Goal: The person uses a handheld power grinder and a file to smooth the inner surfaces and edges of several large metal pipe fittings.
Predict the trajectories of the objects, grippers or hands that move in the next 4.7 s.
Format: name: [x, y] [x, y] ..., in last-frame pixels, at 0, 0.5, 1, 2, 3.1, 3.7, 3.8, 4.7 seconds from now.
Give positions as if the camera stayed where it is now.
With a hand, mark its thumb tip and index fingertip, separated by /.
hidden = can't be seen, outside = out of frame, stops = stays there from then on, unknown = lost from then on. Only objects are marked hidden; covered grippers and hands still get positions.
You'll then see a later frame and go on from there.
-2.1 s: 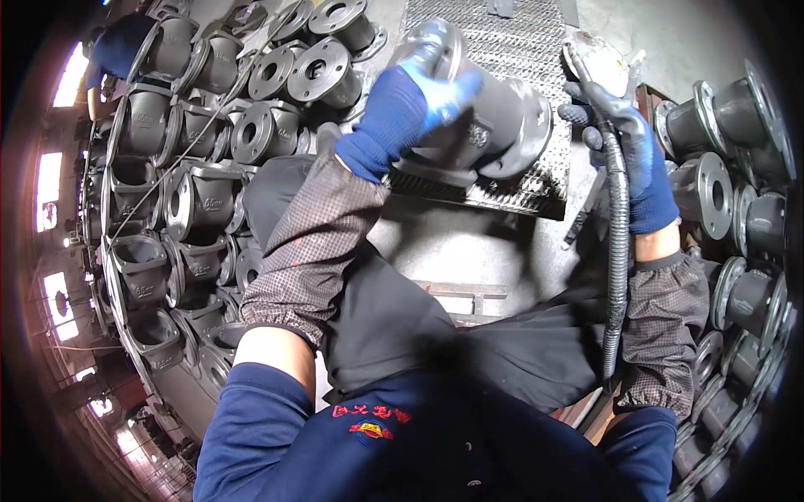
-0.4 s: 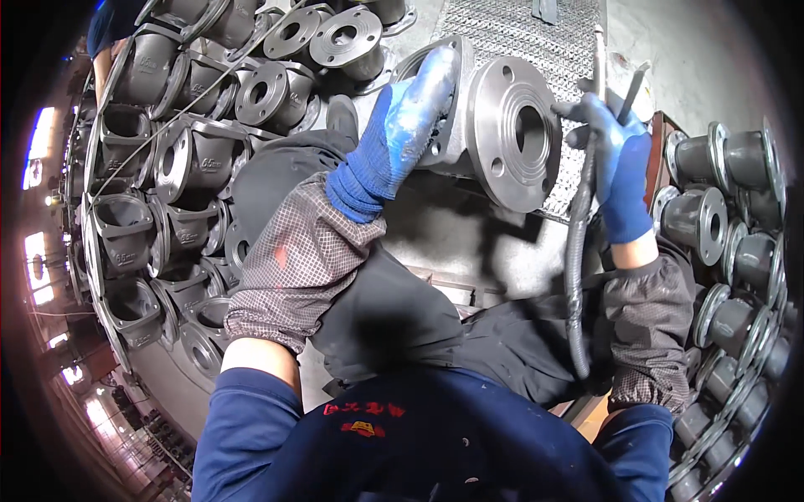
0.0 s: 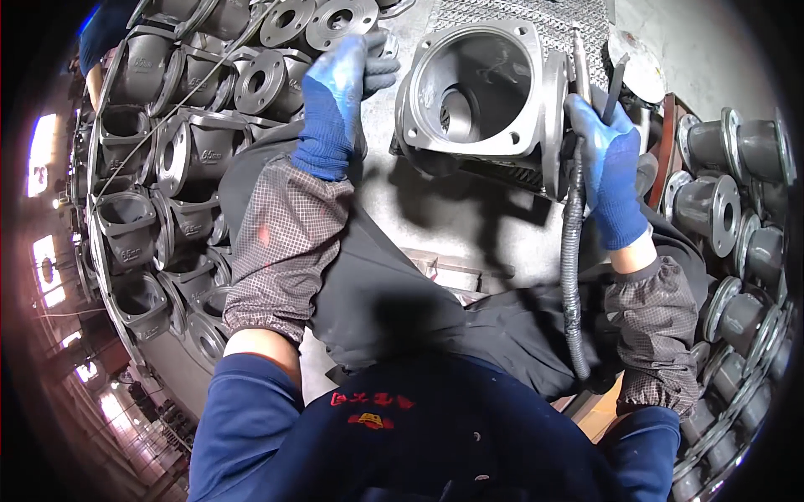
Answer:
gray flanged metal pipe fitting: [480, 107] [494, 116] [488, 105] [464, 118] [472, 114] [472, 111] [471, 110] [493, 78]
handheld grinder with ribbed hose: [580, 132] [572, 158] [572, 144] [546, 187] [583, 128] [595, 122] [608, 102] [449, 105]
long flat metal file: [611, 110] [594, 122] [593, 110] [561, 150] [578, 107] [623, 90] [631, 87] [489, 152]
left hand: [360, 41]/[382, 36] [423, 86]/[434, 77] [420, 67]/[434, 60] [415, 104]/[434, 72] [427, 95]/[447, 68] [430, 76]/[461, 49] [430, 74]/[462, 46] [440, 33]/[453, 43]
right hand: [572, 100]/[569, 89] [572, 122]/[561, 112] [560, 106]/[551, 100] [530, 155]/[530, 135] [567, 119]/[561, 112] [574, 94]/[569, 83] [602, 76]/[593, 67] [494, 89]/[429, 109]

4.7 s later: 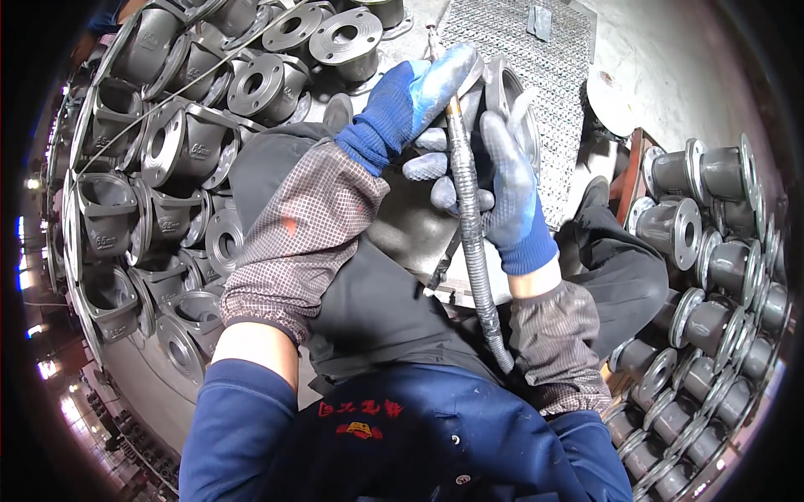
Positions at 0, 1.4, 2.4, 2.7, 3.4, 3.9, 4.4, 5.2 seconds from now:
gray flanged metal pipe fitting: [492, 107] [478, 142] [487, 129] [483, 130] [486, 131] [485, 130] [491, 133] [451, 128]
handheld grinder with ribbed hose: [456, 125] [593, 170] [557, 222] stops
long flat metal file: [492, 169] [616, 168] [570, 135] [566, 136] [583, 159] [585, 157] [579, 137] [509, 201]
left hand: [456, 61]/[460, 71] [455, 97]/[487, 86] [472, 86]/[503, 69] [488, 79]/[489, 63] [478, 83]/[510, 74] [480, 88]/[516, 77] [489, 93]/[511, 80] [392, 56]/[407, 59]
right hand: [503, 116]/[442, 127] [601, 152]/[579, 160] [560, 141]/[555, 118] [558, 139]/[549, 113] [564, 142]/[541, 117] [560, 132]/[541, 113] [538, 103]/[563, 93] [524, 137]/[492, 148]

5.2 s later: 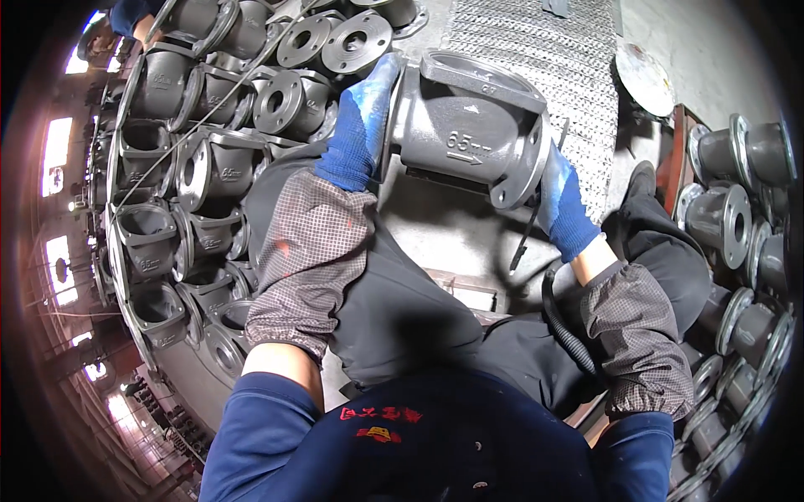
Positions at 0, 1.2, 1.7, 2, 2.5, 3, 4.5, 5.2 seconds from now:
gray flanged metal pipe fitting: [467, 128] [481, 118] [493, 141] [495, 139] [516, 127] [519, 126] [522, 135] [525, 135]
long flat metal file: [539, 201] [552, 190] [574, 205] [573, 206] [599, 172] [497, 281] [473, 222] [478, 251]
left hand: [388, 64]/[410, 61] [411, 65]/[420, 55] [423, 69]/[452, 74] [426, 68]/[449, 64] [441, 88]/[452, 86] [444, 91]/[466, 88] [448, 103]/[466, 99] [450, 102]/[467, 99]
right hand: [549, 129]/[517, 144] [556, 113]/[548, 106] [587, 108]/[564, 110] [589, 100]/[563, 100] [599, 118]/[592, 113] [497, 278]/[481, 268] [471, 204]/[481, 178] [480, 203]/[478, 184]

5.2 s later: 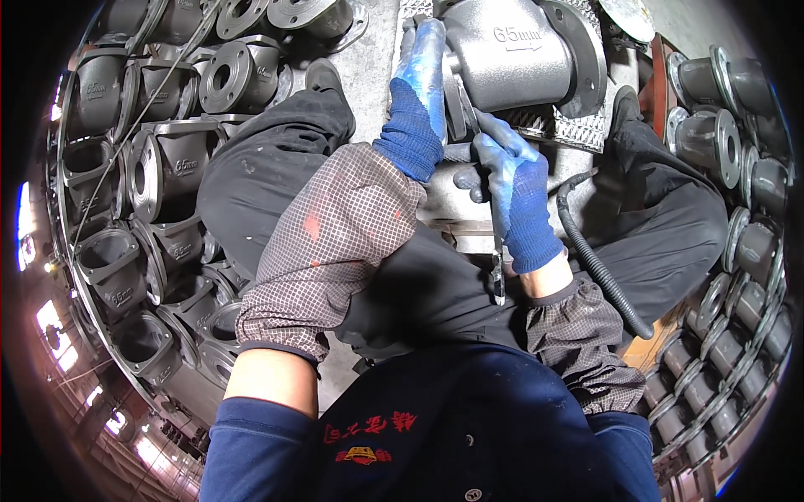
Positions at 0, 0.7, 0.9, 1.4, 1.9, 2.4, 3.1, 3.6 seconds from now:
gray flanged metal pipe fitting: [516, 56] [505, 51] [509, 52] [496, 48] [507, 55] [485, 57] [480, 49] [487, 48]
long flat metal file: [487, 188] [553, 162] [648, 117] [609, 107] [586, 96] [581, 85] [568, 77] [592, 60]
left hand: [427, 27]/[440, 26] [413, 26]/[430, 26] [455, 51]/[419, 27] [467, 99]/[433, 63] [432, 10]/[445, 12] outside outside [429, 33]/[409, 4]
right hand: [482, 133]/[472, 113] [566, 100]/[534, 85] [648, 61]/[619, 34] [597, 38]/[583, 35] [571, 39]/[558, 30] [558, 41]/[554, 6] [565, 17]/[545, 22] [580, 36]/[568, 33]

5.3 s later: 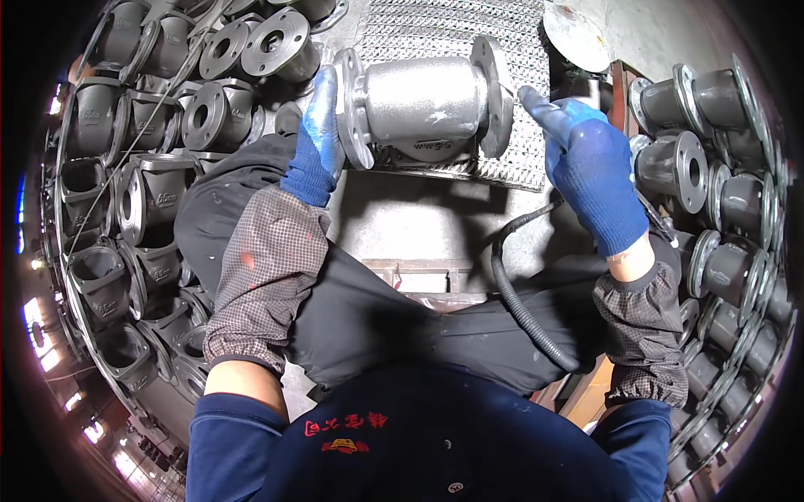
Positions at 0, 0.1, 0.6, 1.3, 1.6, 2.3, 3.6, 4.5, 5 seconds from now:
gray flanged metal pipe fitting: [423, 103] [421, 101] [419, 101] [420, 101] [412, 105] [416, 131] [421, 109] [397, 104] [397, 104]
long flat metal file: [580, 157] [582, 159] [588, 150] [538, 100] [529, 117] [518, 164] [498, 122] [561, 160] hidden
left hand: [321, 69]/[352, 66] [319, 69]/[353, 65] [312, 72]/[344, 67] [327, 77]/[349, 68] [318, 83]/[345, 83] [337, 71]/[340, 60] [384, 59]/[362, 25] [478, 213]/[480, 190] [419, 215]/[379, 226]
right hand: [558, 124]/[527, 96] [559, 126]/[527, 99] [560, 113]/[528, 90] [507, 76]/[515, 58] [510, 101]/[500, 91] [494, 101]/[491, 86] [488, 73]/[477, 80] [560, 104]/[535, 105] [570, 166]/[573, 176]

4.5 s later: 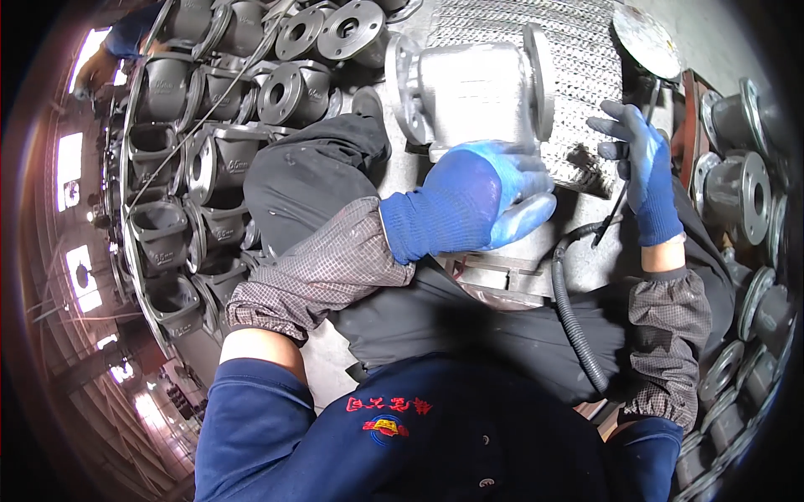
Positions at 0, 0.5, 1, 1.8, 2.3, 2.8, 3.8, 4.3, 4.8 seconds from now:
handheld grinder with ribbed hose: [598, 226] [598, 226] [569, 232] [483, 204] [463, 174] [510, 173] [455, 150] [451, 148] [449, 150]
long flat metal file: [631, 166] hidden hidden [547, 241] [486, 218] [507, 229] [492, 184] [497, 208] [490, 211]
left hand: [542, 208]/[547, 185] [485, 203]/[445, 209] [490, 245]/[457, 245] [468, 133]/[517, 126] [470, 150]/[488, 124] [497, 175]/[516, 141] [447, 150]/[461, 141] [444, 133]/[457, 145] [444, 144]/[457, 134]
right hand: [630, 107]/[606, 107] [642, 178]/[644, 189] [584, 225]/[587, 233] [498, 230]/[489, 195] [460, 188]/[432, 192] [519, 156]/[491, 163] [456, 174]/[442, 167] [455, 155]/[441, 133] [445, 147]/[436, 153]

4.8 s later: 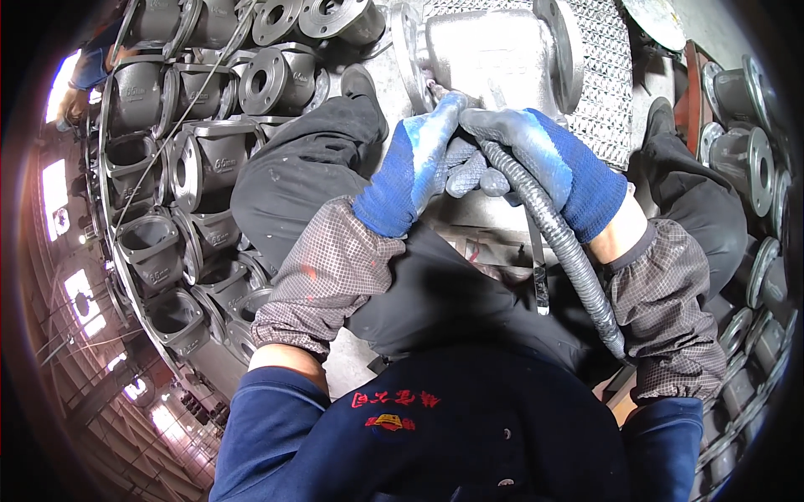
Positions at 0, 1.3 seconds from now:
handheld grinder with ribbed hose: [470, 128] [460, 145]
long flat metal file: [524, 195] [482, 251]
left hand: [466, 122]/[476, 110] [446, 123]/[460, 125]
right hand: [473, 126]/[458, 132] [458, 133]/[438, 163]

